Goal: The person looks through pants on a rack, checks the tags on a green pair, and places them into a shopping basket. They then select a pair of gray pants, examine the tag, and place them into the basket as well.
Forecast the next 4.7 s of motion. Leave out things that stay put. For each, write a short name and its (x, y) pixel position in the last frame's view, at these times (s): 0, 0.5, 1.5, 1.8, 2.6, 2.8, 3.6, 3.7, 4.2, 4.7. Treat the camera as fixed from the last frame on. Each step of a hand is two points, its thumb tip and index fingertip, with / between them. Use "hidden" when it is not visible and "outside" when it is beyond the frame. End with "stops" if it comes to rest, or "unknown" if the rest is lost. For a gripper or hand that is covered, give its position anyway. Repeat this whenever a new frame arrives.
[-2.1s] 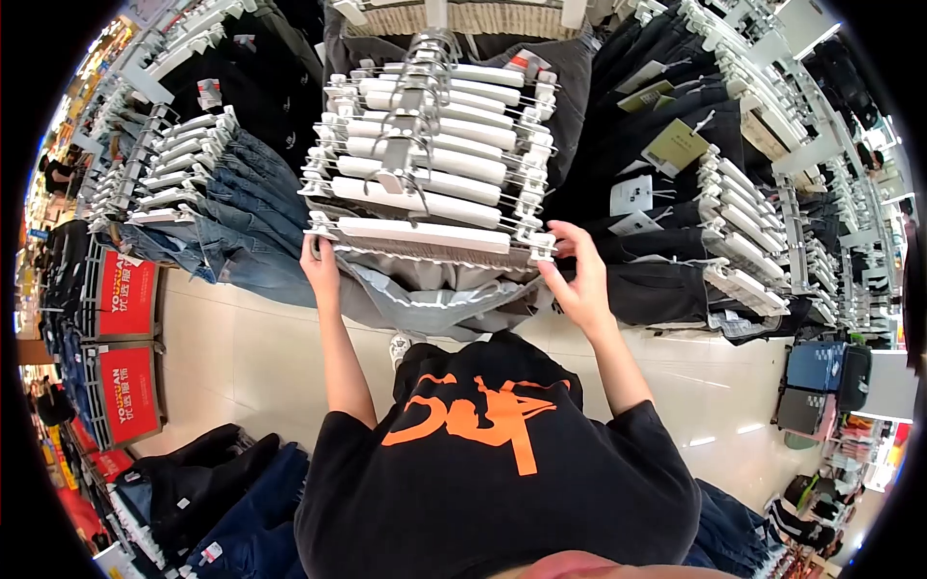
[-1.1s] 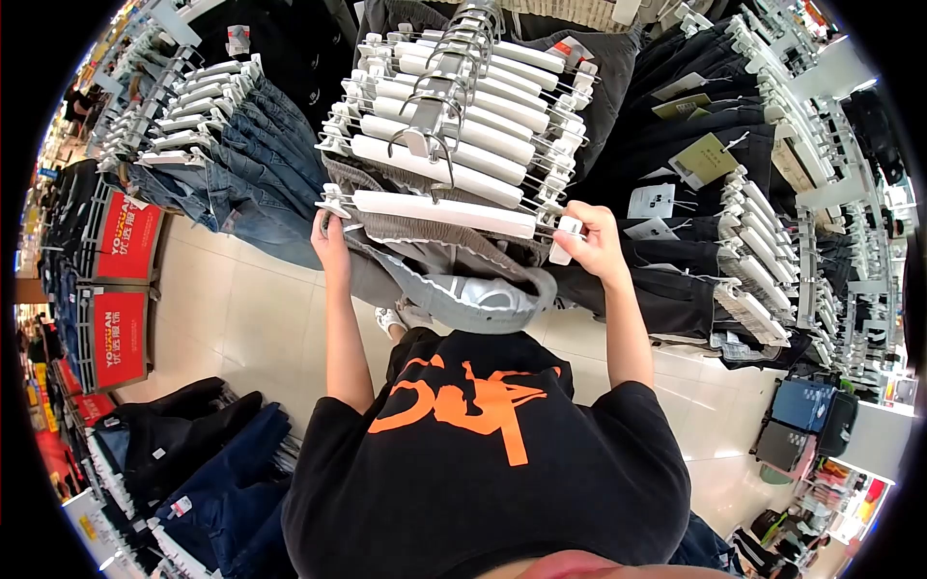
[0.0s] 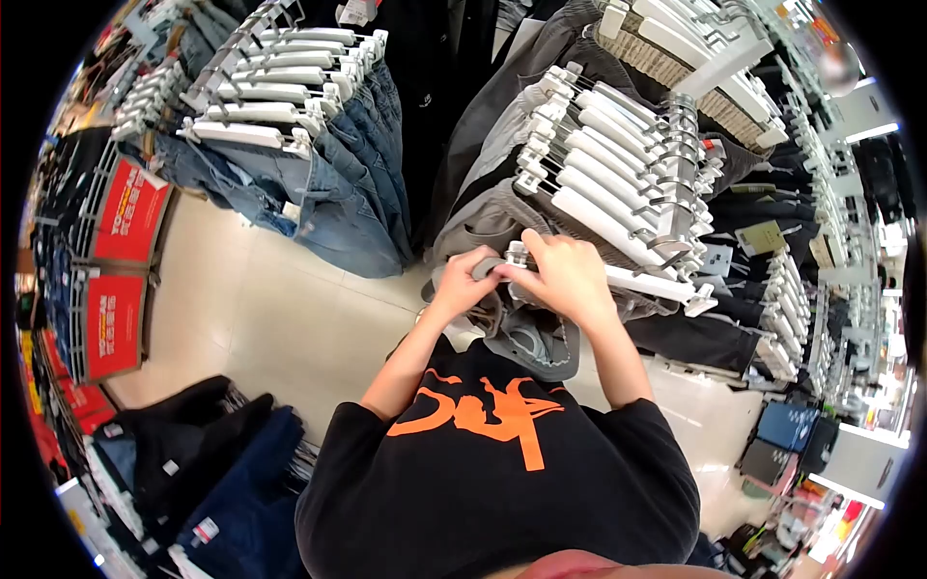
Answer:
gray drawstring pants: (514, 321) (481, 319) (572, 450) (614, 462) (572, 552) (586, 539) (599, 527) (588, 504) (596, 503) (529, 561)
white clip hanger: (608, 275) (613, 274) (630, 258) stops
left hand: (500, 272)/(498, 261) (474, 290)/(472, 276) (527, 351)/(554, 347) (617, 367)/(628, 351) (621, 510)/(625, 517) (629, 514)/(648, 517) (621, 467)/(632, 475) (628, 473)/(636, 481) (636, 479)/(645, 474) (570, 536)/(571, 523)
right hand: (507, 268)/(543, 254) (506, 251)/(533, 231) (658, 474)/(661, 466) (691, 509)/(696, 502) (625, 541)/(624, 527) (616, 508)/(645, 479) (537, 506)/(590, 492) (523, 501)/(583, 485) (599, 532)/(620, 527) outside

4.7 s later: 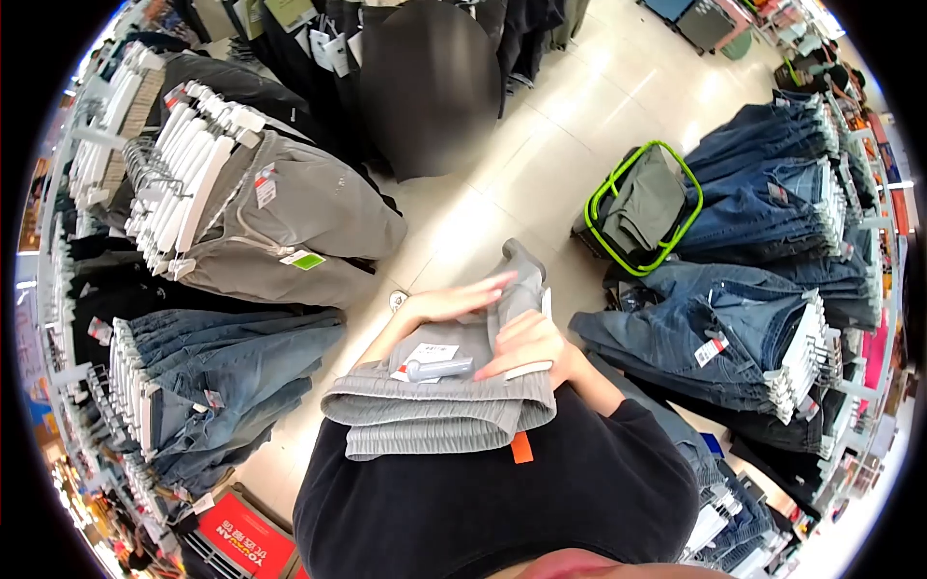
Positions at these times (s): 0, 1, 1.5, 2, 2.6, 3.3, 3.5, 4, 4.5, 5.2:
gray drawstring pants: (446, 379) (482, 186) (544, 177) (627, 165) (689, 102) (667, 82) (645, 86) (619, 97) (605, 110) (735, 72)
left hand: (500, 294)/(515, 278) (503, 135)/(509, 123) (483, 145)/(493, 180) (602, 148)/(593, 144) unknown
right hand: (507, 393)/(481, 370) (541, 188)/(541, 172) (604, 180)/(591, 189) (643, 192)/(642, 190) (710, 118)/(692, 116) (685, 104)/(669, 105) (652, 102)/(635, 106) (631, 108)/(628, 116) (624, 121)/(638, 145) (774, 96)/(781, 98)

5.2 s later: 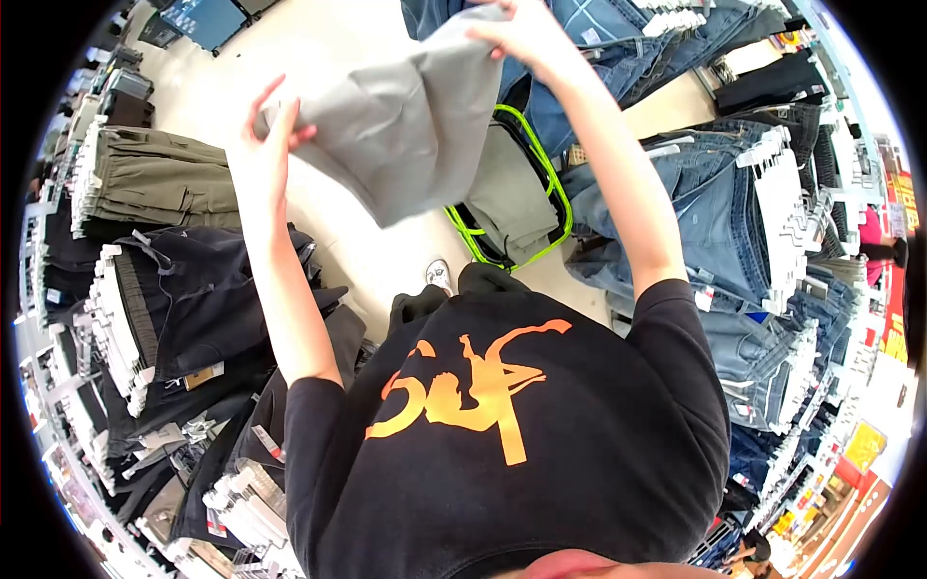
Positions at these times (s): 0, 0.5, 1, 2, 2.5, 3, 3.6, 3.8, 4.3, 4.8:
gray drawstring pants: (406, 127) (479, 132) (512, 175) (522, 189) (525, 113) (515, 194) (501, 146) (499, 109) (509, 164) (518, 159)
left hand: (297, 101)/(285, 83) (469, 192)/(470, 189) (520, 241)/(523, 230) (501, 209)/(499, 196) (485, 128)/(479, 115) (503, 252)/(502, 242) (461, 143)/(461, 134) (449, 108)/(450, 97) (501, 207)/(504, 201) (513, 192)/(521, 190)
right hand: (471, 34)/(469, 5) (549, 152)/(549, 131) (597, 204)/(591, 186) (585, 179)/(581, 165) (592, 98)/(588, 81) (583, 226)/(578, 215) (552, 106)/(546, 97) (552, 77)/(546, 69) (576, 176)/(576, 167) (540, 172)/(541, 186)

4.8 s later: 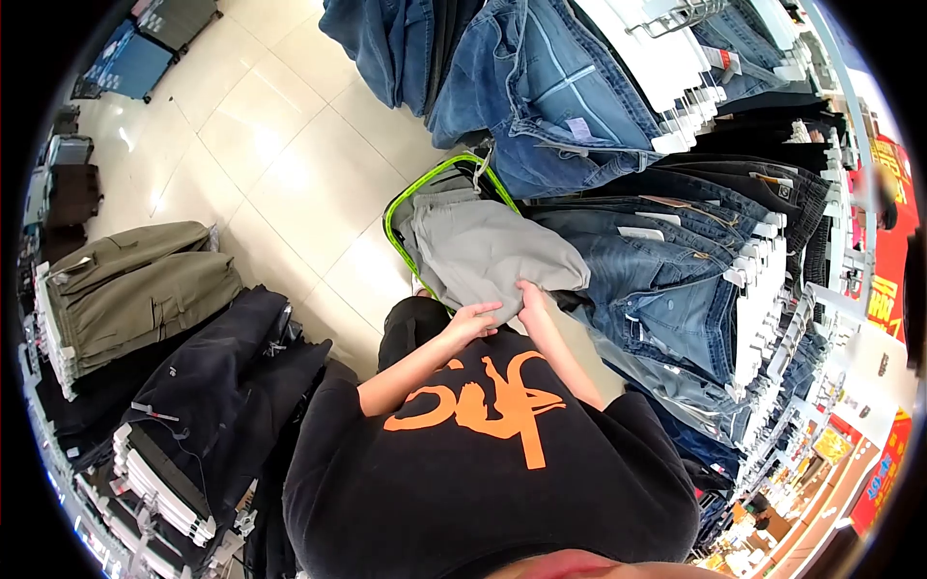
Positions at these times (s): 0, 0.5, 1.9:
gray drawstring pants: (490, 253) (515, 281) (477, 241)
left hand: (490, 320)/(498, 307) (450, 285)/(463, 282) (433, 274)/(433, 273)
right hand: (515, 273)/(516, 275) (540, 306)/(546, 295) (518, 316)/(545, 315)

